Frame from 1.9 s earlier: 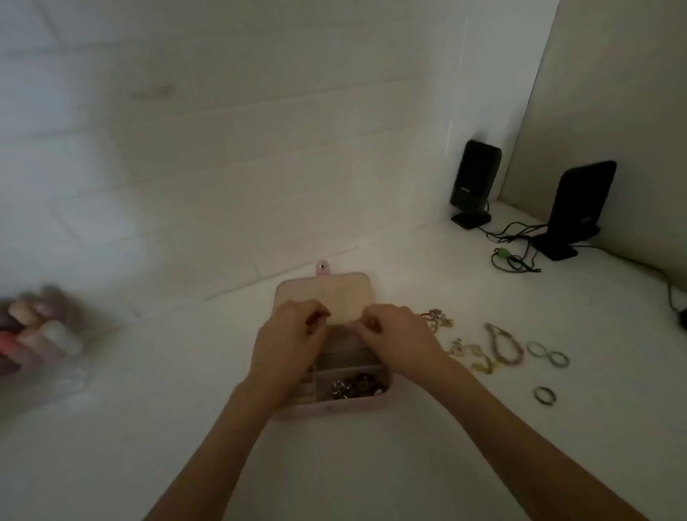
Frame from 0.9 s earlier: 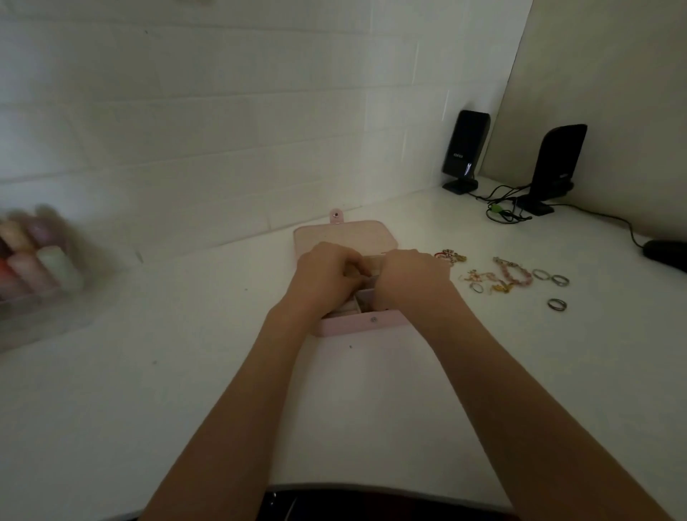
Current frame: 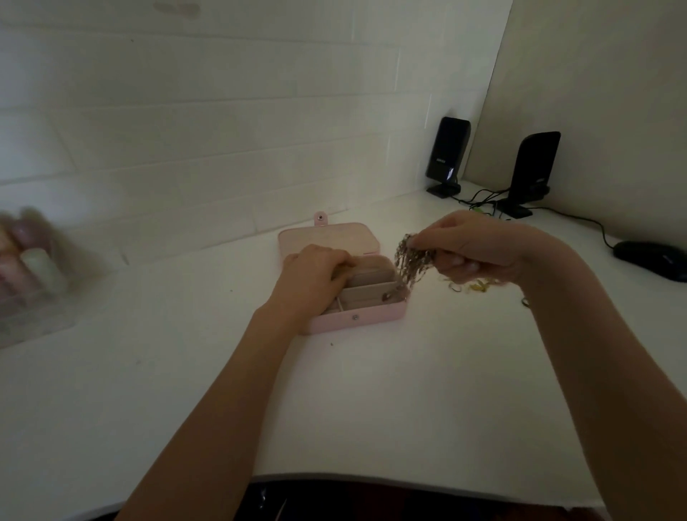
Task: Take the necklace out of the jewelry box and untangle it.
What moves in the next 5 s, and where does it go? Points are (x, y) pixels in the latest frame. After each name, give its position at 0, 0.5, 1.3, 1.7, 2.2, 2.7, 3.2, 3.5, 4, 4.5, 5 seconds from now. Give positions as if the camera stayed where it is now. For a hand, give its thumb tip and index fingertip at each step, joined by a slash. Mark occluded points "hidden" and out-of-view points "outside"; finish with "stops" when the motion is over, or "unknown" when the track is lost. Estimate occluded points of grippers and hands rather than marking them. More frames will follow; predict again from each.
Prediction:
tangled bunch of necklaces: (411, 261) (425, 313) (417, 347) (424, 332) (429, 339) (446, 355) (439, 355) (440, 353) (439, 352) (443, 355) (429, 343)
left hand: (348, 267)/(355, 260) (327, 269)/(329, 265) (413, 299)/(415, 298) (412, 345)/(409, 342) (415, 345)/(422, 335) (419, 347)/(417, 349) (425, 345)/(422, 336) (427, 357)/(423, 330) (422, 354)/(417, 334) (420, 351)/(428, 342) (414, 354)/(418, 345)
right hand: (404, 246)/(425, 258) (421, 297)/(443, 303) (421, 301)/(428, 310) (437, 347)/(441, 343) (437, 333)/(421, 325) (454, 360)/(435, 297) (453, 345)/(434, 302) (473, 311)/(457, 319) (474, 311)/(460, 322) (471, 334)/(452, 350) (449, 349)/(424, 345)

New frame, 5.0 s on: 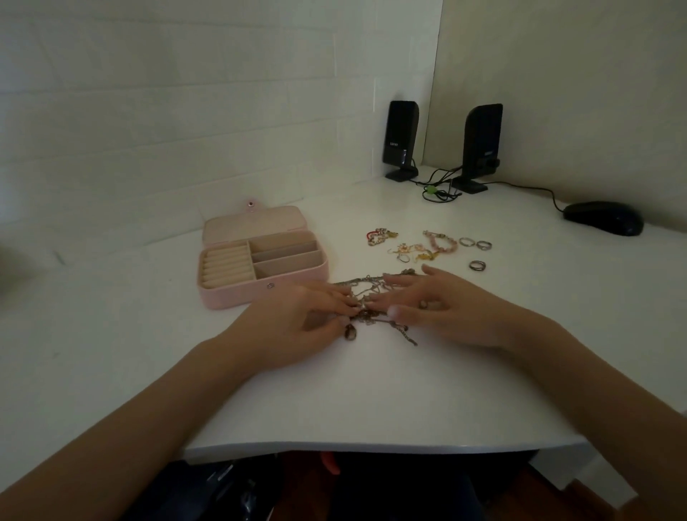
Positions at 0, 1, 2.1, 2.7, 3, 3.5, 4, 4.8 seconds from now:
tangled bunch of necklaces: (368, 308) (378, 299) (388, 292) (384, 293) (374, 303) (372, 301) (386, 299) (372, 307)
thin gold necklace: hidden hidden hidden hidden hidden (397, 249) (421, 249) (396, 258)
left hand: (347, 318)/(358, 312) (349, 311)/(348, 291) (349, 249)/(355, 264) (368, 253)/(372, 263) (372, 278)/(373, 276) (322, 223)/(333, 245) (375, 279)/(388, 270) (397, 273)/(397, 258)
right hand: (383, 310)/(362, 311) (391, 291)/(372, 283) (399, 267)/(400, 261) (400, 250)/(395, 238) (404, 244)/(402, 235) (407, 246)/(396, 257) (428, 222)/(408, 231) (404, 232)/(406, 227)

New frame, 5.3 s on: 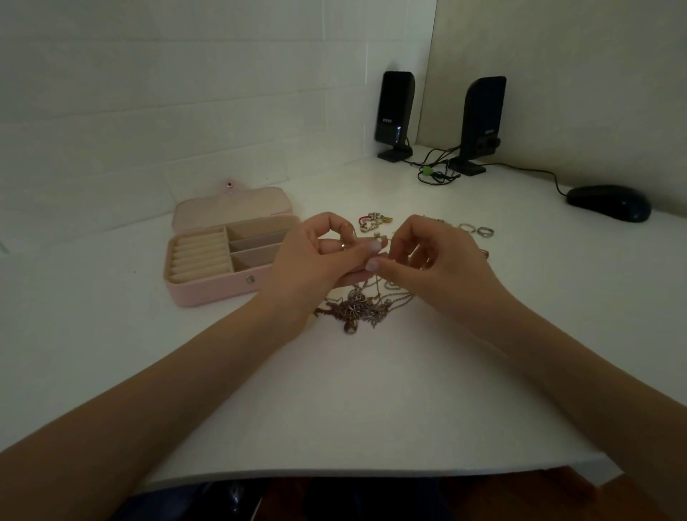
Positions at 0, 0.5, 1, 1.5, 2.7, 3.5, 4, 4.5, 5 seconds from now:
tangled bunch of necklaces: (360, 307) (362, 303) (396, 302) (385, 299) (387, 289) stops
thin gold necklace: (379, 254) (391, 238) (419, 202) (431, 190) (525, 214) (509, 292) (476, 302) stops
group of small bracelets, earrings and rings: (382, 223) (382, 223) (382, 223) (382, 223) (382, 223) (382, 223) (424, 231) (380, 206) (381, 210)
left hand: (382, 244)/(357, 241) (367, 234)/(338, 237) (419, 268)/(415, 251) (375, 281)/(387, 281) (445, 253)/(469, 266) (449, 305)/(458, 311) (423, 233)/(384, 205) (382, 210)/(360, 191) (515, 328)/(498, 267)
right hand: (363, 264)/(391, 258) (395, 231)/(396, 239) (418, 175)/(415, 184) (467, 124)/(458, 136) (547, 173)/(546, 169) (550, 250)/(538, 250) (433, 223)/(455, 207) (391, 205)/(388, 205) (509, 253)/(509, 226)

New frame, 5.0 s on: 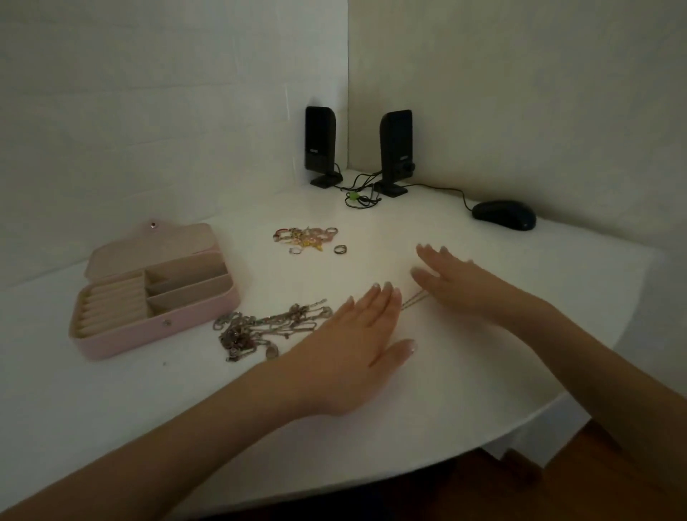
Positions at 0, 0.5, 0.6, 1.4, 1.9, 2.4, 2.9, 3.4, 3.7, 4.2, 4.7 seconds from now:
tangled bunch of necklaces: (258, 329) (258, 329) (258, 329) (278, 340) (236, 338) (222, 340) (214, 346) (216, 341) (231, 330) (250, 340) (255, 338)
thin gold necklace: (413, 300) (395, 259) (392, 253) (374, 256) stops
thin silver necklace: hidden hidden hidden hidden hidden hidden hidden hidden hidden (257, 264) (271, 269)
left hand: (409, 341)/(398, 287) (404, 277)/(372, 251) (399, 271)/(368, 246) (276, 318)/(273, 319) (237, 272)/(239, 281) (232, 268)/(239, 289) (234, 259)/(235, 281) (229, 262)/(228, 275) (231, 269)/(228, 276) (273, 300)/(263, 298) (231, 264)/(228, 284)
right hand: (414, 270)/(416, 245) (417, 252)/(425, 233) (413, 246)/(422, 228) (265, 315)/(261, 309) (256, 279)/(251, 302) (244, 279)/(250, 282) (235, 270)/(232, 294) (226, 351)/(230, 324) (231, 295)/(238, 293) (255, 241)/(254, 248) (293, 216)/(293, 224)

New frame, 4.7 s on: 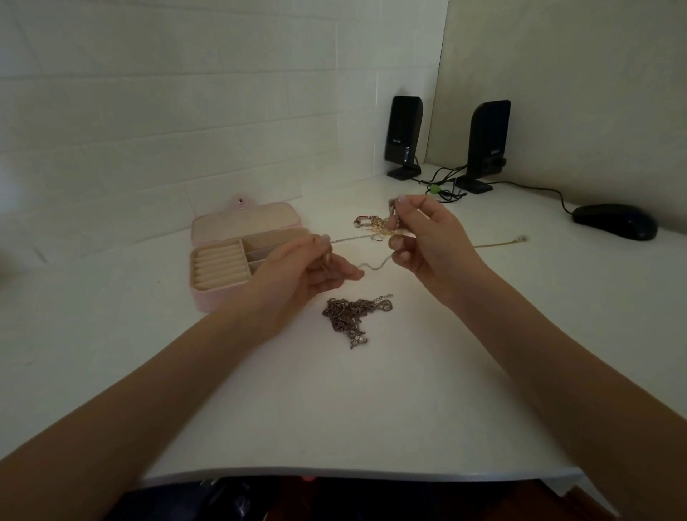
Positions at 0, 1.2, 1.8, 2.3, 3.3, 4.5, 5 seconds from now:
tangled bunch of necklaces: (351, 316) (351, 316) (351, 316) (351, 316) (351, 316) (351, 301) (349, 301)
thin silver necklace: (367, 249) (363, 245) (416, 236) (507, 259) (501, 259) stops
left hand: (328, 240)/(326, 259) (299, 219)/(325, 221) (336, 233)/(332, 234) (443, 261)/(444, 256) (387, 287)/(405, 286) (350, 272)/(339, 255) (333, 248)/(331, 238)
right hand: (393, 199)/(392, 207) (385, 250)/(387, 253) (476, 231)/(473, 229) (544, 236)/(549, 232) (504, 226)/(492, 220) (343, 273)/(343, 256) (344, 272)/(341, 273)

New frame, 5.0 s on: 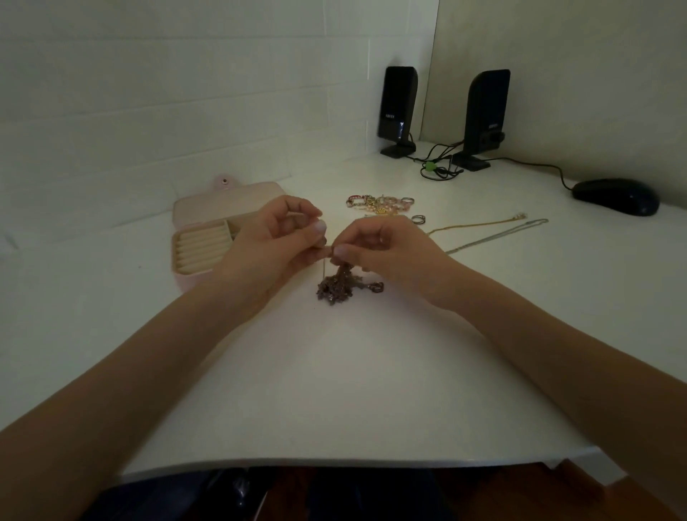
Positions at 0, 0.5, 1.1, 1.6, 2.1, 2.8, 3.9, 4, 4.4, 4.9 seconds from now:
tangled bunch of necklaces: (340, 284) (345, 286) (338, 279) (336, 276) (340, 274) (340, 274) (319, 295) (317, 298) stops
left hand: (323, 227)/(320, 217) (360, 268)/(351, 253) (344, 245)/(335, 247) (334, 237)/(335, 247) (324, 250)/(326, 256) (334, 250)/(342, 247) (318, 211)/(331, 225) (330, 217)/(350, 220) (343, 248)/(365, 217) (345, 248)/(365, 216)
right hand: (335, 253)/(332, 254) (339, 236)/(337, 235) (345, 259)/(342, 253) (339, 260)/(339, 254) (347, 232)/(350, 234) (358, 220)/(365, 223) (360, 213)/(362, 224) (356, 218)/(344, 230) (360, 213)/(350, 219) (361, 203)/(379, 223)

